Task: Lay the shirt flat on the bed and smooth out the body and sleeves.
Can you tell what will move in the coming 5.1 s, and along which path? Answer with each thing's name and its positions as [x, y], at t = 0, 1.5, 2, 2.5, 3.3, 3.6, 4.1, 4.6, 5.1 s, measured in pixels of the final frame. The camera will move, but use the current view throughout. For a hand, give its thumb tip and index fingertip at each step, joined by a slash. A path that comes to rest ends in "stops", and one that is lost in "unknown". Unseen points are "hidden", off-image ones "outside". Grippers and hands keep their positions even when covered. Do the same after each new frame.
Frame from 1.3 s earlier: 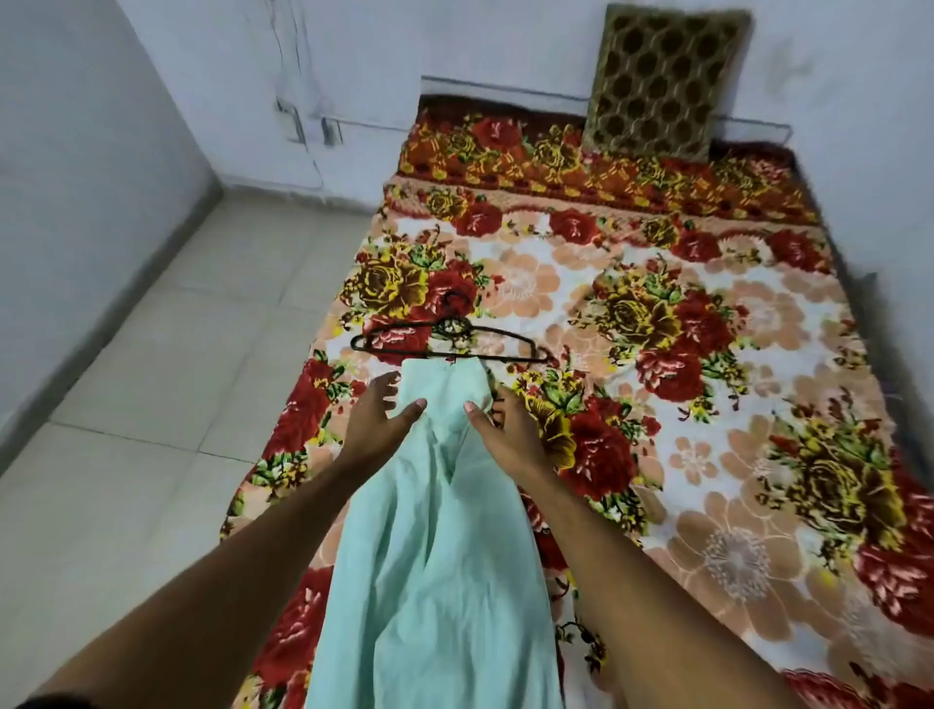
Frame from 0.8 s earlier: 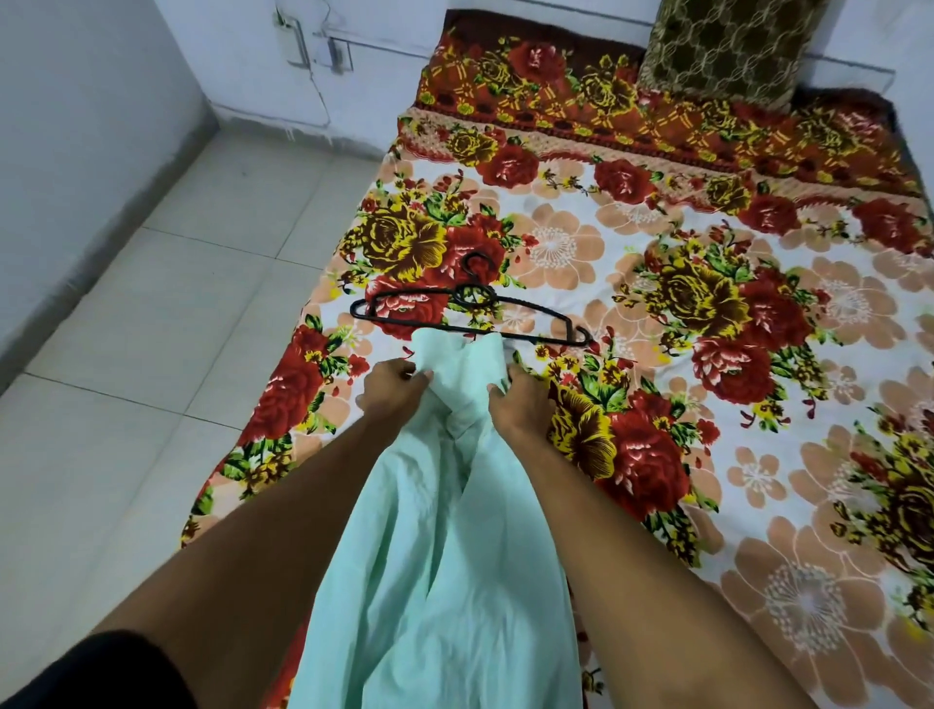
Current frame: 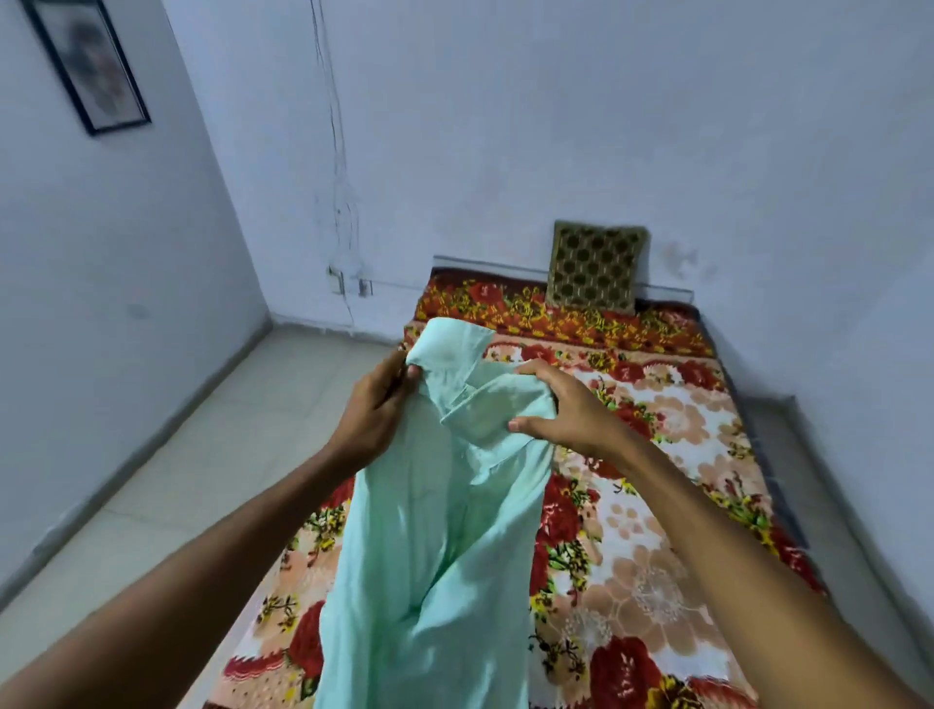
mint green button-up shirt: [442, 526] hidden hidden hidden [480, 708] [496, 631] [503, 592] [490, 606] [475, 611]

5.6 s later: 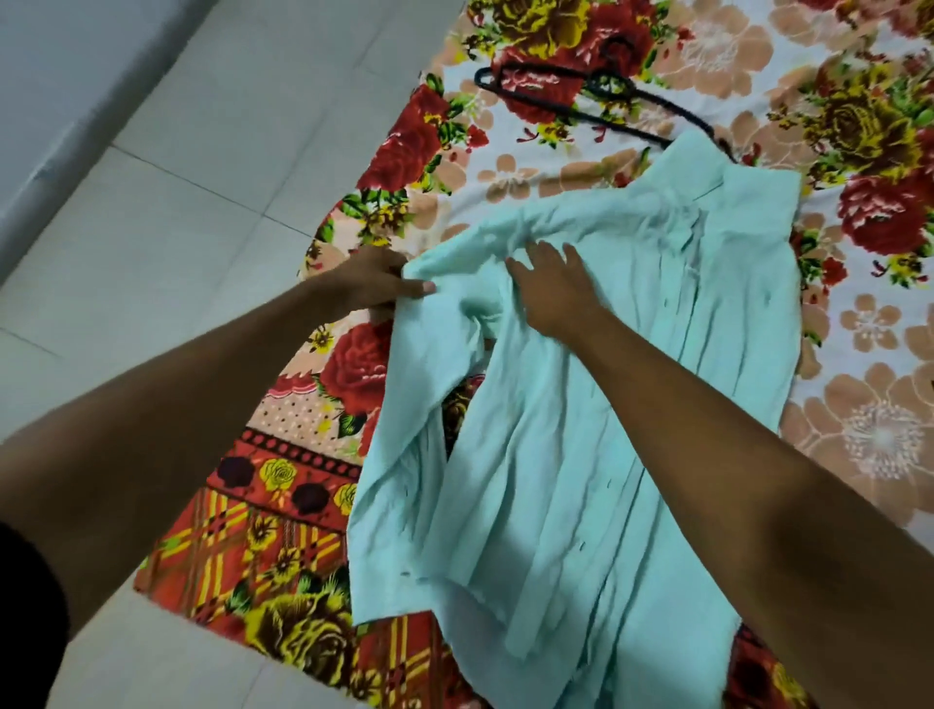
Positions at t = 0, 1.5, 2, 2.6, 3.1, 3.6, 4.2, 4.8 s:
mint green button-up shirt: [613, 417] [658, 413] [619, 436] [609, 395] [613, 393] [620, 398] [654, 403] [698, 429]
left hand: [436, 287]/[413, 292] [357, 523]/[330, 462] [553, 420]/[558, 353] [761, 343]/[776, 292] [741, 361]/[746, 308] [775, 433]/[778, 382] [794, 549]/[780, 546] [854, 629]/[841, 601]
right hand: [532, 294]/[515, 255] [410, 516]/[427, 496] [584, 383]/[584, 361] [784, 299]/[811, 308] [775, 388]/[770, 376] [858, 424]/[847, 420] [886, 547]/[908, 545] [913, 662]/[869, 627]

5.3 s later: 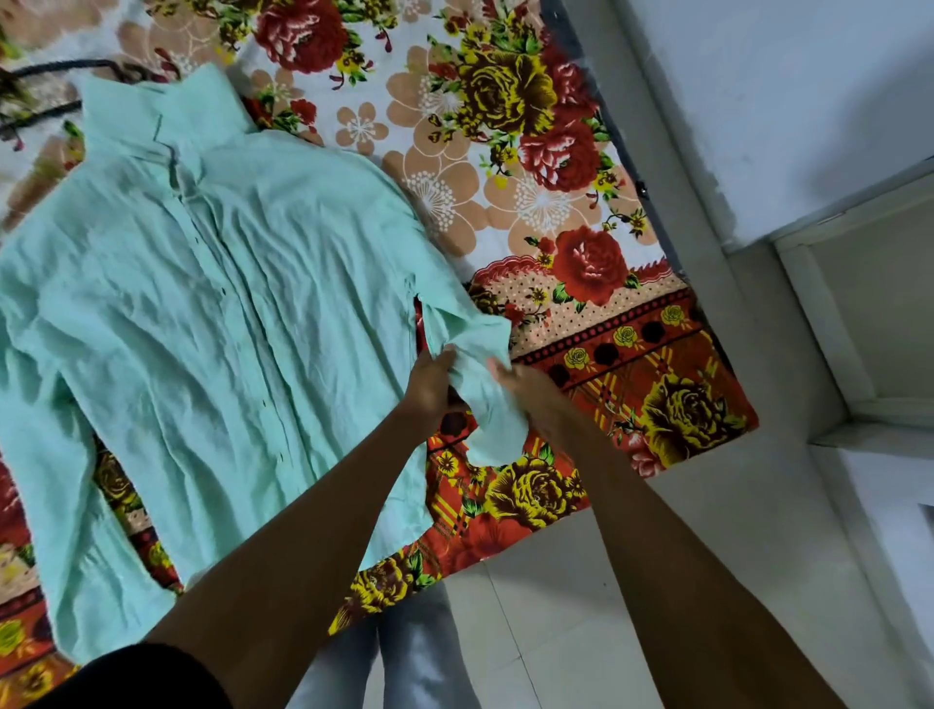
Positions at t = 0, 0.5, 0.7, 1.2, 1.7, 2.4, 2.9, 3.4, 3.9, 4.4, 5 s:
mint green button-up shirt: [241, 329] [246, 325] [249, 326] [250, 320] [248, 334] [245, 348] [244, 349] [242, 352] [250, 356] stops
left hand: [456, 352]/[465, 360] [487, 374]/[491, 377] [505, 383]/[507, 383] [509, 387]/[500, 408] [422, 439]/[418, 438] [380, 532]/[349, 476] [374, 513]/[358, 474] [348, 531]/[343, 529] [343, 553]/[355, 525] [376, 485]/[338, 480] [345, 489]/[319, 483]
right hand: [482, 355]/[481, 380] [522, 355]/[524, 359] [538, 351]/[545, 361] [545, 386]/[555, 388] [446, 456]/[453, 452] [381, 521]/[417, 460] [478, 486]/[465, 483] [498, 475]/[481, 476] [514, 491]/[501, 488] [446, 490]/[437, 462] [410, 490]/[406, 459]

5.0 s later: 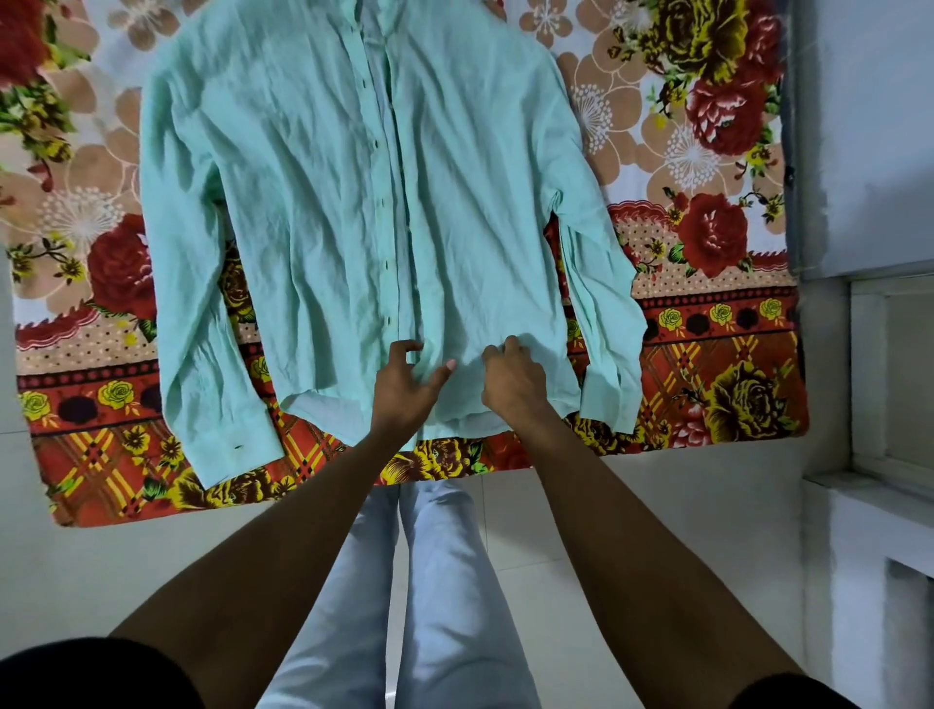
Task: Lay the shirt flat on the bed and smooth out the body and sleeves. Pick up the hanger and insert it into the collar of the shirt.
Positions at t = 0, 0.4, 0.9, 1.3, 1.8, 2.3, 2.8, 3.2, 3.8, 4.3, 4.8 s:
left hand: [450, 361]/[420, 351] [447, 380]/[419, 363] [317, 409]/[307, 358] [269, 409]/[272, 399] [267, 439]/[250, 440] [321, 450]/[318, 416] [323, 447]/[315, 431] [350, 311]/[337, 273] outside outside outside
right hand: [491, 385]/[493, 358] [514, 382]/[526, 350] [376, 404]/[378, 356] [407, 402]/[388, 394] [426, 437]/[410, 423] [412, 436]/[403, 426] [415, 440]/[400, 419] [379, 306]/[375, 279] outside outside outside

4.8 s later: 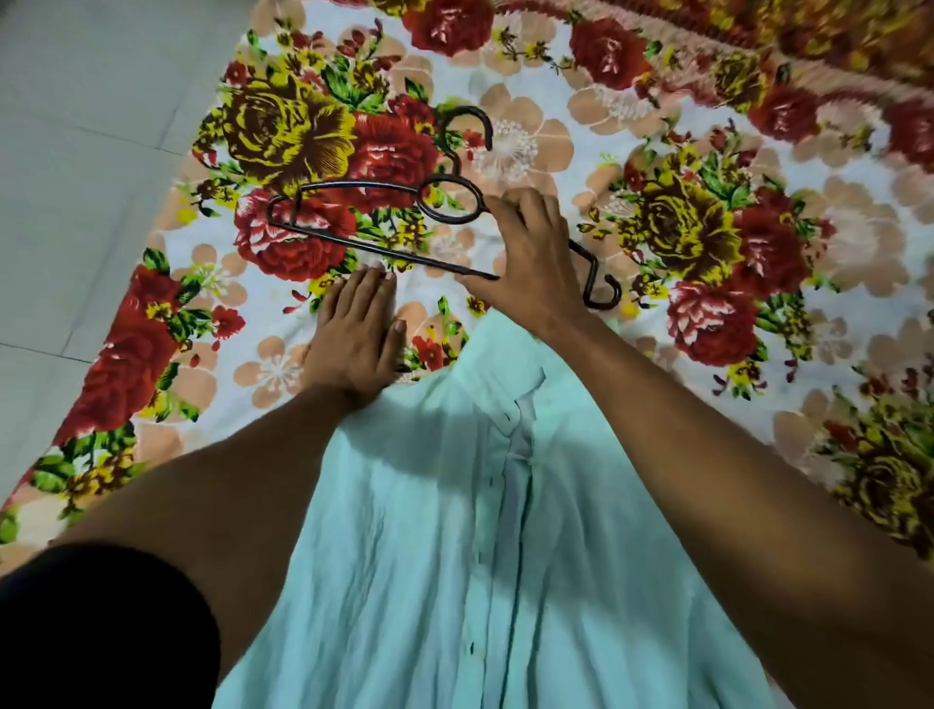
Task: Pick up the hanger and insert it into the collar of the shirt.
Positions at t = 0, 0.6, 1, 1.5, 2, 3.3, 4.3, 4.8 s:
mint green button-up shirt: [489, 570] [483, 594] [478, 593] [484, 624] [481, 596] [468, 550] stops
black plastic hanger: [442, 224] [623, 423] [647, 486] [659, 525] [544, 431] [509, 379] [507, 365] [501, 373]
left hand: [398, 321]/[387, 277] [506, 431]/[491, 412] [504, 425]/[483, 407] [471, 400]/[462, 425] [531, 431]/[520, 426] [456, 423]/[469, 404] [445, 416]/[453, 397] [450, 429]/[454, 411]
right hand: [457, 279]/[492, 211] [620, 466]/[681, 400] [632, 528]/[699, 478] [652, 573]/[719, 518] [528, 467]/[562, 402] [528, 437]/[533, 438] [680, 397]/[673, 434] [719, 370]/[720, 432]

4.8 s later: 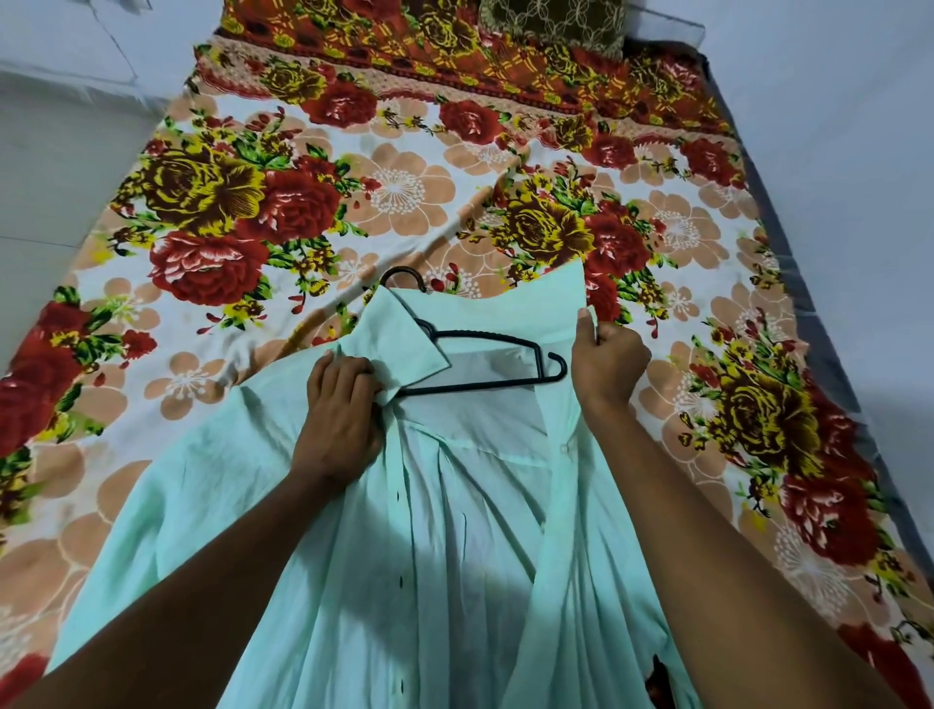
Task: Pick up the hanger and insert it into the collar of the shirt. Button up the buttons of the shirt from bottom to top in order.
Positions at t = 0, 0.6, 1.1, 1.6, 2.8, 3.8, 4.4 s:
mint green button-up shirt: [416, 548] [406, 556] [411, 609] [404, 705] outside outside outside
left hand: [370, 406]/[373, 391] [373, 405]/[376, 391] [399, 410]/[387, 386] [525, 606]/[495, 580] outside outside outside
right hand: [585, 311]/[593, 355] [461, 361]/[475, 385] [454, 465]/[448, 413] [566, 634]/[550, 601] outside outside outside

